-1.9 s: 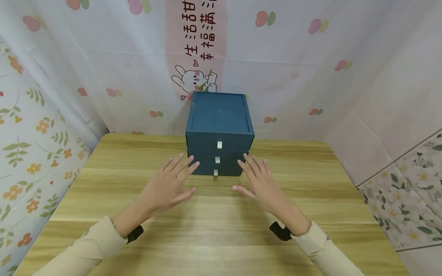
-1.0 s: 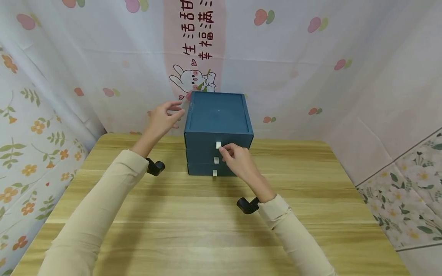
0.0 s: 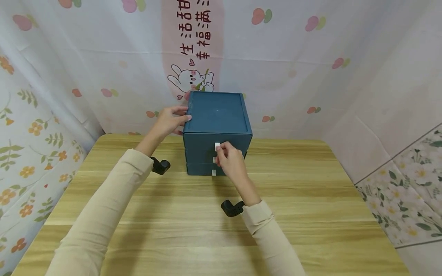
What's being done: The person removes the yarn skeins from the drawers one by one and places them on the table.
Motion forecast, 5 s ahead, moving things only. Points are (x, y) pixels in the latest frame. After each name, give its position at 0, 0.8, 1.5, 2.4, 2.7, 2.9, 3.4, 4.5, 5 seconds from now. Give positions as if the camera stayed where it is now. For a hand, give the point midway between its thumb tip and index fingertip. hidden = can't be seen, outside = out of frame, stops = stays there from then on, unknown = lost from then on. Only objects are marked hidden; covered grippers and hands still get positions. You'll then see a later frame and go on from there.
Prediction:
blue top drawer with white handle: (218, 143) (218, 158) (218, 176) (218, 183) stops
orange yarn skein: hidden (205, 170) (205, 170) (205, 170) (205, 170) (205, 170) (202, 174) (221, 158) (268, 151)
right hand: (218, 150) (219, 167) (218, 187) (226, 191) (219, 170) (215, 165) (212, 173) (231, 154) (279, 148)

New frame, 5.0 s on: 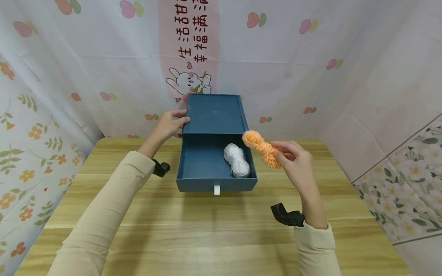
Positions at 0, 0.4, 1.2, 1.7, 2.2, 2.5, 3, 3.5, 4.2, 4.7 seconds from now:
orange yarn skein: (264, 149) (276, 164) (263, 183) (255, 189) stops
white yarn skein: (237, 160) (237, 160) (237, 160) (237, 160) (237, 160) (237, 160) (228, 157) (218, 170) (220, 171) (220, 165)
right hand: (276, 148) (286, 165) (270, 184) (271, 179) (275, 158) (255, 149) (231, 155) (224, 169) (226, 169) (226, 161)

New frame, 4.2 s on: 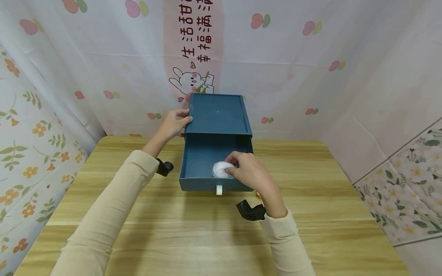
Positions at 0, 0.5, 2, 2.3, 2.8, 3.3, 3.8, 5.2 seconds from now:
white yarn skein: (224, 170) (224, 164) (276, 171) (273, 179) stops
right hand: (228, 168) (229, 160) (283, 167) (279, 174) (278, 176) (279, 167) (259, 184) (220, 192)

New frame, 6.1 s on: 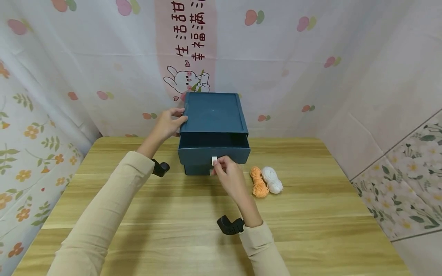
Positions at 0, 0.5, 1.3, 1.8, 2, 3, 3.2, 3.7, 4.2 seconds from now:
blue top drawer with white handle: (214, 155) (214, 144) stops
blue middle drawer with white handle: hidden (211, 157) (211, 157) (212, 156) (212, 156) (213, 173) (213, 179) (213, 192) (213, 196)
right hand: (216, 164) (215, 151) (215, 153) (211, 164) (211, 165) (211, 185) (212, 190) (212, 205) (213, 211)

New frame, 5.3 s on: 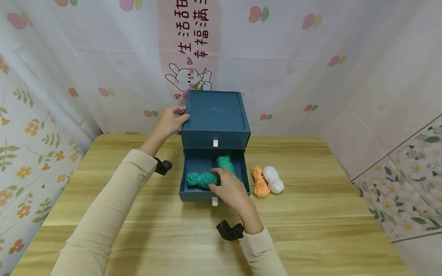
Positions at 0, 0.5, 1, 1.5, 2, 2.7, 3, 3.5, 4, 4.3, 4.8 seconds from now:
small green yarn skein: (202, 180) (200, 182) (199, 184) (210, 172) (271, 161) (288, 179) stops
right hand: (211, 177) (209, 186) (212, 187) (224, 173) (282, 167) (300, 183) (299, 184) (302, 178) (272, 163) (236, 169) (223, 163)

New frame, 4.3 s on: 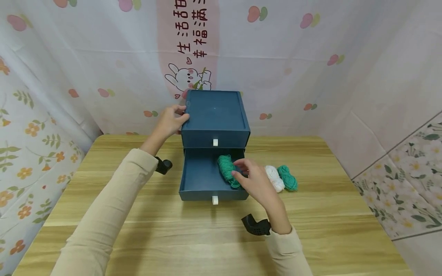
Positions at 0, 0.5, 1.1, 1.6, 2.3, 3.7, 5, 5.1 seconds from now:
long green yarn skein: (228, 171) (222, 164) (222, 163) (232, 166) (290, 156) (299, 180) stops
right hand: (235, 168) (223, 162) (221, 160) (227, 154) (301, 149) (305, 182) (274, 191) (264, 196)

